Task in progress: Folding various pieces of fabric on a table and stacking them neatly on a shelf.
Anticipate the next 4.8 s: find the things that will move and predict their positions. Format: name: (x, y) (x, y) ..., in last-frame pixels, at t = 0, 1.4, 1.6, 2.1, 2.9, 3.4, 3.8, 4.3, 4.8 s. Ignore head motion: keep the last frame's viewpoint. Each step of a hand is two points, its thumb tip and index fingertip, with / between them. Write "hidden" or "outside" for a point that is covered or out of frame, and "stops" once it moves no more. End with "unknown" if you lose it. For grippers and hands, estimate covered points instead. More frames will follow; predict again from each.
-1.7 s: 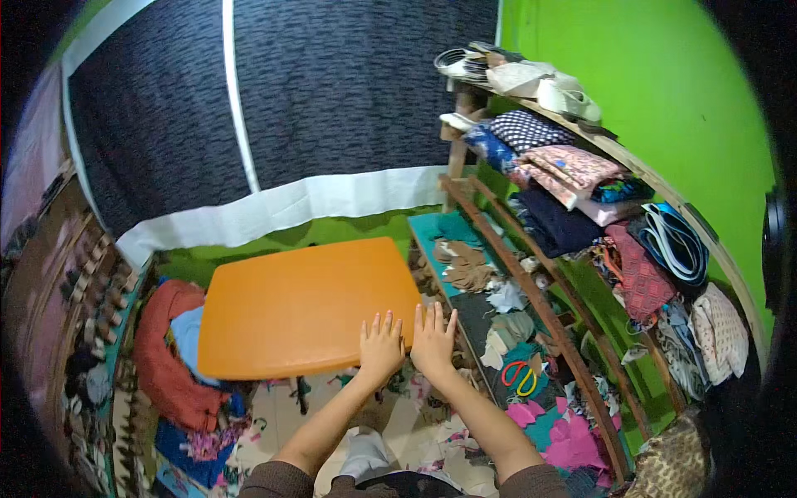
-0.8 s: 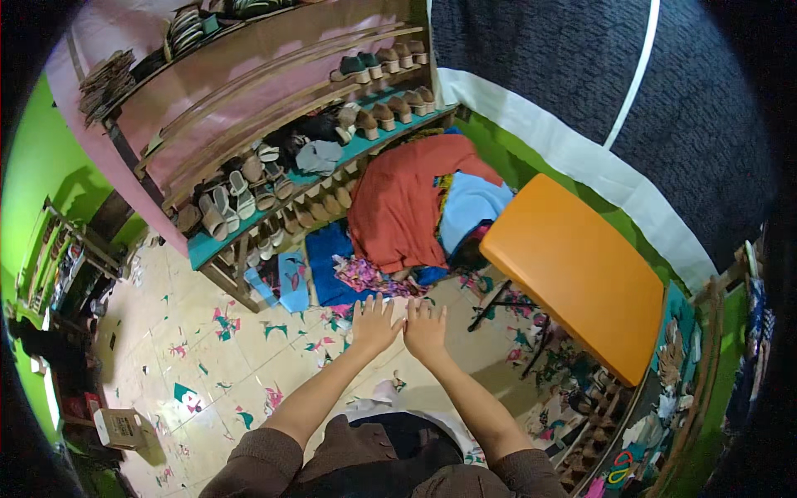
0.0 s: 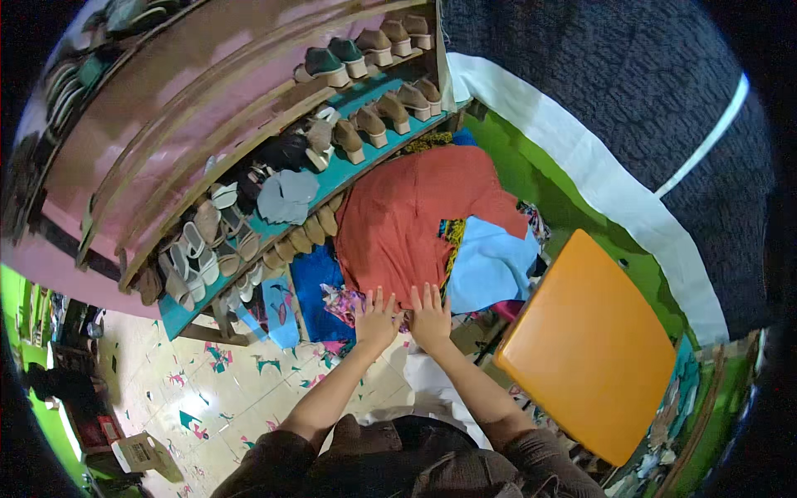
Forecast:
rust-red fabric piece: (405, 222) (414, 208) (417, 224) (413, 309) (477, 433) (464, 430) (525, 437) (658, 390) (660, 342)
left hand: (402, 314)/(392, 294) (405, 273)/(402, 235) (397, 279)/(405, 247) (418, 364)/(431, 359) (485, 461)/(493, 460) (447, 450)/(457, 446) (524, 443)/(533, 441) (690, 345)/(699, 334) (708, 250)/(708, 240)
right hand: (411, 315)/(416, 289) (415, 265)/(419, 259) (414, 276)/(414, 272) (455, 389)/(464, 387) (515, 466)/(551, 449) (536, 456)/(533, 443) (613, 460)/(623, 454) (732, 402)/(736, 398) (741, 333)/(746, 326)

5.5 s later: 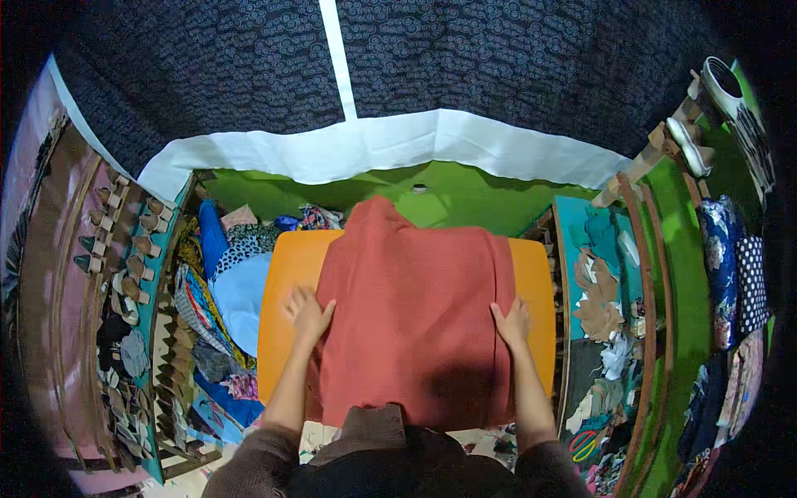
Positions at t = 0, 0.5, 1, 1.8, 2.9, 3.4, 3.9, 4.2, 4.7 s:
rust-red fabric piece: (415, 317) (420, 335) (419, 344) (354, 338) (407, 324) (414, 324) (409, 322) (414, 332) (372, 406)
left hand: (336, 303)/(307, 288) (332, 351)/(316, 348) (335, 365)/(322, 364) (267, 330)/(246, 308) (501, 337)/(507, 334) (493, 383)/(512, 379) (496, 326)/(494, 322) (490, 318)/(490, 314) (405, 393)/(398, 393)
right hand: (492, 306)/(522, 294) (498, 373)/(530, 357) (460, 392)/(491, 374) (432, 393)/(448, 373) (503, 401)/(512, 391) (500, 405)/(510, 395) (492, 415)/(516, 401) (511, 415)/(522, 404) (500, 429)/(506, 418)

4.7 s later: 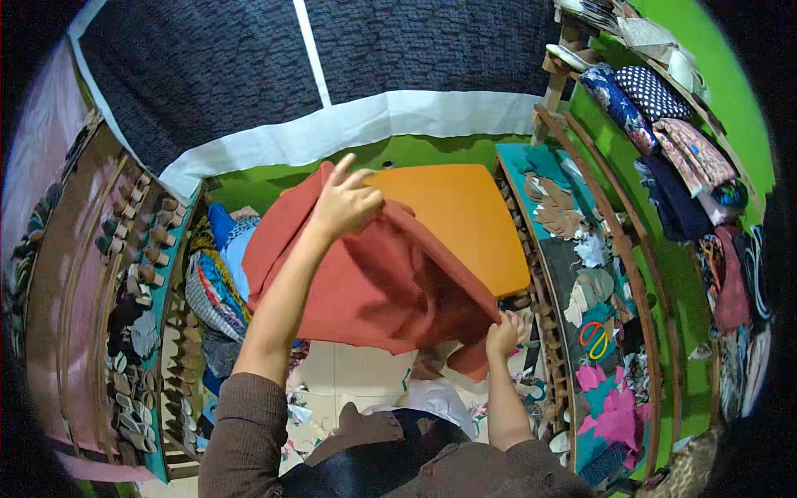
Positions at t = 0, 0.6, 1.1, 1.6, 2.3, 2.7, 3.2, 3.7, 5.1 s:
rust-red fabric piece: (364, 274) (383, 341) (366, 387) (411, 433) (434, 424) (420, 404) (384, 441) (389, 444) (319, 397)
left hand: (377, 201)/(372, 202) (225, 298)/(219, 302) (308, 441)/(307, 445) (284, 432)/(284, 433) (297, 376)/(283, 371) (341, 356)/(341, 352) (343, 356)/(361, 351) (343, 440)/(356, 412) (183, 353)/(183, 344)
right hand: (499, 325)/(501, 312) (519, 294)/(518, 285) (508, 349)/(508, 346) (542, 334)/(547, 334) (599, 328)/(607, 329) (513, 338)/(524, 345) (371, 414)/(398, 398) (406, 405)/(409, 404) (416, 337)/(417, 314)

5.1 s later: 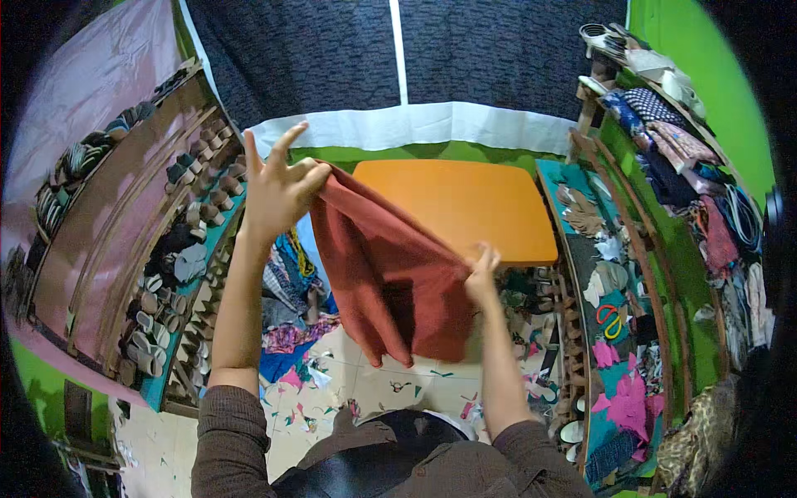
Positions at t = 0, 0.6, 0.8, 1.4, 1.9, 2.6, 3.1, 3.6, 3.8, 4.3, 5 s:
rust-red fabric piece: (392, 280) (446, 185) (449, 164) (452, 211) (455, 225) (455, 225) (455, 225) (452, 223) (445, 224) (454, 228) (431, 200)
left hand: (323, 177)/(333, 164) (349, 112)/(352, 110) (363, 101)/(365, 99) (435, 197)/(429, 185) (394, 213)/(394, 203) (377, 230)/(391, 220) (387, 203)/(398, 201) (387, 167)/(401, 165) (385, 164)/(397, 161) (388, 171)/(397, 169) (381, 108)/(383, 105)
right hand: (470, 266)/(475, 244) (501, 123)/(503, 122) (491, 114)/(491, 113) (445, 181)/(448, 168) (444, 203)/(449, 192) (373, 251)/(397, 238) (376, 249)/(396, 243) (383, 239)/(400, 227) (382, 251)/(395, 237) (394, 297)/(411, 285) (382, 252)/(396, 243)

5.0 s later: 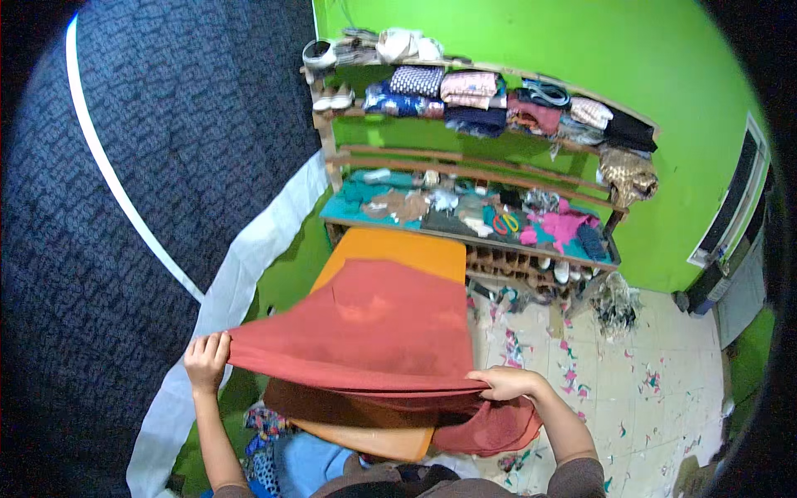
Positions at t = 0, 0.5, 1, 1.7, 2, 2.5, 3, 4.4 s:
rust-red fabric piece: (380, 342) (398, 326) (388, 336) (387, 331) (395, 340) (393, 330) stops
left hand: (226, 344)/(224, 336) (314, 232)/(316, 228) (392, 344)/(375, 333) (446, 374)/(426, 359) (440, 374)/(420, 359) (454, 390)/(432, 382) (460, 401)/(452, 404) (482, 399)/(470, 409)
right hand: (481, 395)/(464, 382) (491, 311)/(482, 301) (472, 313)/(471, 306) (462, 387)/(465, 389) (502, 379)/(509, 373) (500, 352)/(491, 347) (452, 375)/(444, 384) (468, 372)/(463, 379)

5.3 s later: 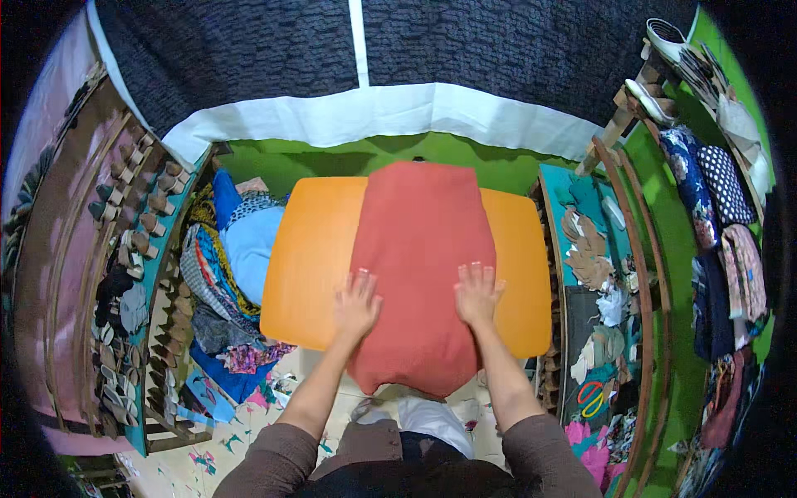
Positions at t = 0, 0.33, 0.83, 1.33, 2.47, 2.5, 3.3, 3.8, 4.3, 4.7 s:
rust-red fabric piece: (421, 274) (423, 264) (419, 266) (418, 264) (424, 150) (422, 176) (407, 264) stops
left hand: (377, 300)/(368, 278) (367, 299)/(350, 287) (368, 304)/(356, 306) (370, 300)/(355, 300) (345, 219)/(331, 203) (347, 248)/(333, 233) (338, 347)/(327, 349) (385, 304)/(384, 282) (361, 359)/(369, 326) (353, 342)/(363, 317)
right hand: (459, 288)/(467, 269) (483, 296)/(492, 287) (464, 312)/(474, 310) (455, 305)/(471, 297) (489, 224)/(533, 199) (479, 255)/(523, 231) (480, 351)/(486, 353) (431, 307)/(433, 284) (449, 363)/(437, 336) (458, 348)/(435, 327)

